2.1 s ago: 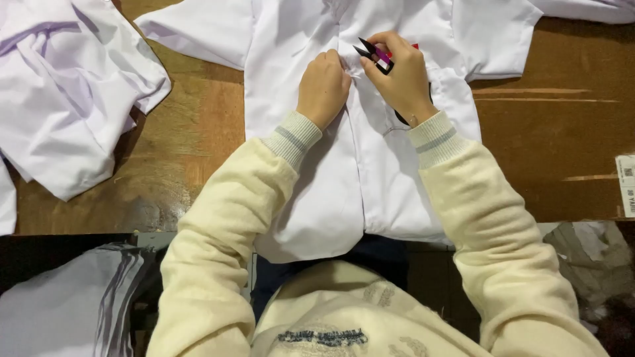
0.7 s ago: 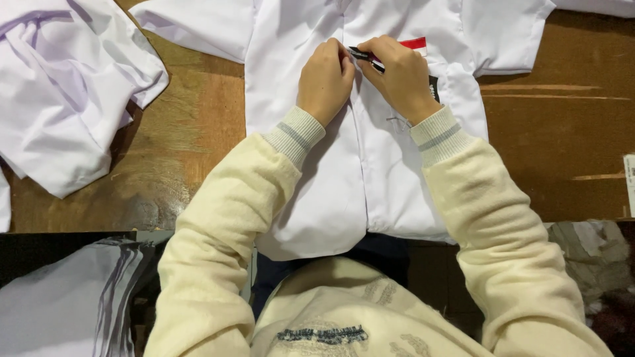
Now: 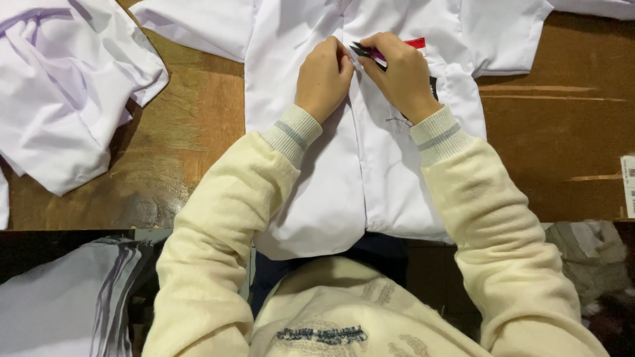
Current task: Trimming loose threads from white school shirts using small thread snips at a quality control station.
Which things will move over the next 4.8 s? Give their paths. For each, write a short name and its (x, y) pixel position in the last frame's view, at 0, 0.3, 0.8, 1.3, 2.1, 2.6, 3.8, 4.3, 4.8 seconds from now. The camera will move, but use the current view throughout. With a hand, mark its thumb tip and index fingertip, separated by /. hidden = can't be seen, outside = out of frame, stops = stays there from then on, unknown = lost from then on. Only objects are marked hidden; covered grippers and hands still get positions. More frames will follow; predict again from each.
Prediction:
black and magenta thread snips: (370, 55) (387, 49) (380, 92) (380, 93) (378, 91) (378, 91) (378, 91) (377, 90) (380, 86)
left hand: (342, 59)/(344, 62) (355, 53)/(354, 57) (354, 46)/(351, 52) (359, 57)/(360, 60) (331, 80)/(350, 84) (340, 69)/(352, 72) (346, 69)/(358, 71) (346, 69)/(358, 70) (314, 83)/(322, 92)
right hand: (362, 57)/(362, 46) (377, 55)/(379, 45) (377, 101)/(369, 93) (376, 101)/(369, 94) (373, 101)/(366, 93) (373, 99)/(369, 95) (371, 100)/(366, 94) (373, 99)/(368, 94) (377, 94)/(372, 87)

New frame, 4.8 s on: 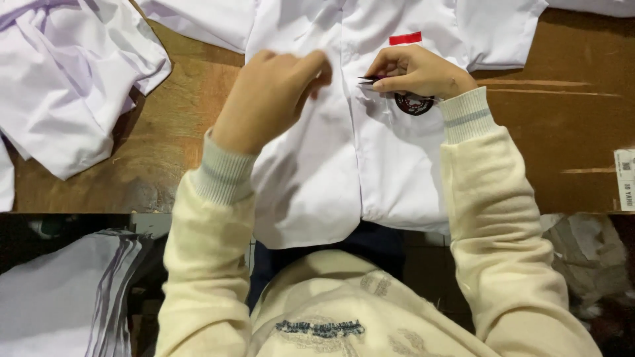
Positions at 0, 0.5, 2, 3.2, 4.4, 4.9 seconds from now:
black and magenta thread snips: (377, 79) (378, 82) (387, 69) (383, 98) (380, 96) (387, 85)
left hand: (311, 73)/(319, 82) (170, 244)/(162, 256) (349, 112)/(346, 110) (351, 124)/(350, 123) (349, 127)/(348, 126) (356, 130)/(362, 122)
right hand: (374, 87)/(369, 80) (379, 89)/(373, 83) (376, 76)/(377, 62) (377, 109)/(375, 96) (373, 104)/(370, 94) (378, 97)/(379, 78)

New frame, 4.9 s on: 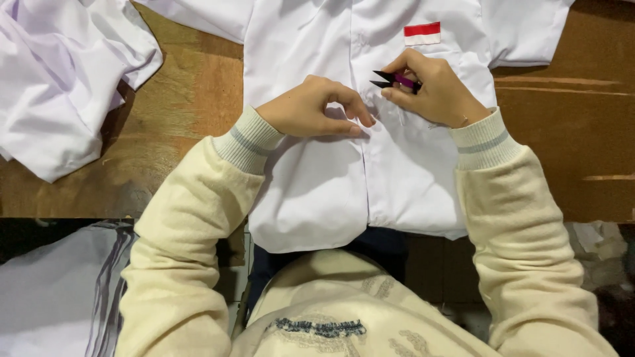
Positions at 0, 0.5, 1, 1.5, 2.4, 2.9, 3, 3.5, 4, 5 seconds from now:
black and magenta thread snips: (397, 81) (397, 79) (401, 141) (390, 146) (388, 147) (390, 144) (390, 143) (396, 140) (397, 152) (393, 159)
left hand: (362, 134)/(369, 125) (364, 129)/(360, 120) (371, 130)/(369, 124) (377, 131)/(375, 129) (377, 132)/(374, 130) (379, 132)/(373, 128) (377, 131)/(372, 129) (349, 189)/(366, 186) (339, 202)/(345, 208) (227, 238)/(215, 235)
right hand: (386, 94)/(388, 73) (399, 79)/(394, 73) (397, 147)/(389, 135) (387, 155)/(382, 143) (383, 155)/(379, 144) (384, 151)/(380, 143) (385, 150)/(382, 143) (394, 135)/(387, 127) stops

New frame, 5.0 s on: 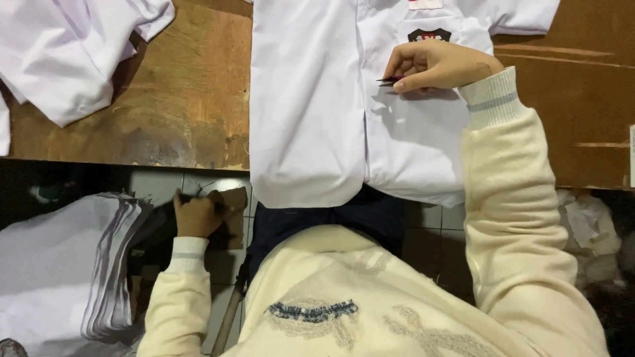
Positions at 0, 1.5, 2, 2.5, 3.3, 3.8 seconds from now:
black and magenta thread snips: (394, 80) hidden hidden hidden (582, 40) (582, 40)
white school shirt with badge and flag patch: (362, 65) hidden hidden outside outside outside

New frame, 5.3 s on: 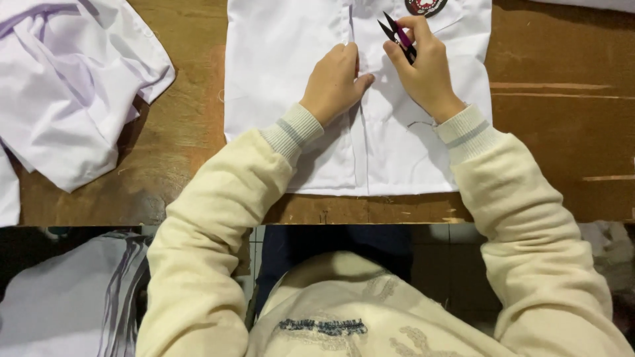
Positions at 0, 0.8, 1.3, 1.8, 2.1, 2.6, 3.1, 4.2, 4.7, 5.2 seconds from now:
black and magenta thread snips: (401, 39) (388, 49) (386, 57) (386, 56) (386, 55) (383, 52) (382, 53) (399, 46) (401, 53) (403, 95)
left hand: (372, 80)/(354, 71) (362, 76)/(351, 72) (359, 66)/(355, 69) (359, 64)/(356, 70) (360, 64)/(356, 69) (361, 64)/(357, 70) (361, 65)/(358, 72) (366, 54)/(360, 62) (362, 114)/(362, 102) (366, 96)/(366, 96)
right hand: (387, 43)/(396, 30) (388, 58)/(387, 38) (383, 66)/(379, 48) (379, 65)/(377, 49) (380, 67)/(377, 49) (379, 63)/(377, 46) (379, 62)/(375, 49) (383, 53)/(383, 32) (392, 66)/(386, 51) (396, 113)/(385, 104)

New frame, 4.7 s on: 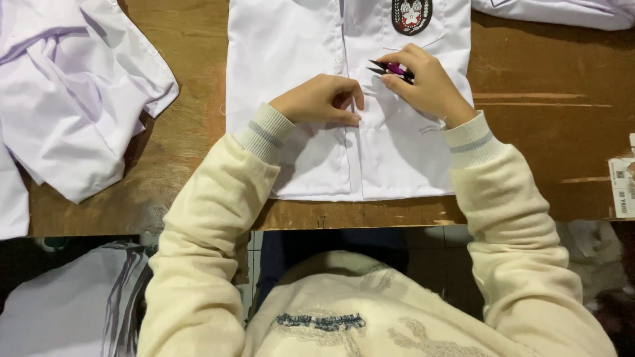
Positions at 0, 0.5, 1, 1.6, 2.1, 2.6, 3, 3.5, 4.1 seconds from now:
black and magenta thread snips: (393, 70) (394, 111) (392, 113) (388, 111) (388, 110) (387, 110) (398, 98) (497, 65) (514, 75)
left hand: (358, 122)/(357, 111) (361, 105)/(361, 105) (356, 98)/(362, 95) (356, 95)/(364, 95) (357, 95)/(363, 95) (357, 95)/(363, 93) (359, 93)/(363, 92) (210, 235)/(206, 238) (172, 250)/(163, 264)
right hand: (385, 77)/(379, 63) (390, 121)/(379, 113) (384, 123)/(375, 114) (383, 121)/(372, 111) (382, 120)/(372, 110) (381, 120)/(372, 113) (393, 108)/(386, 95) (486, 75)/(490, 59) (506, 83)/(516, 72)

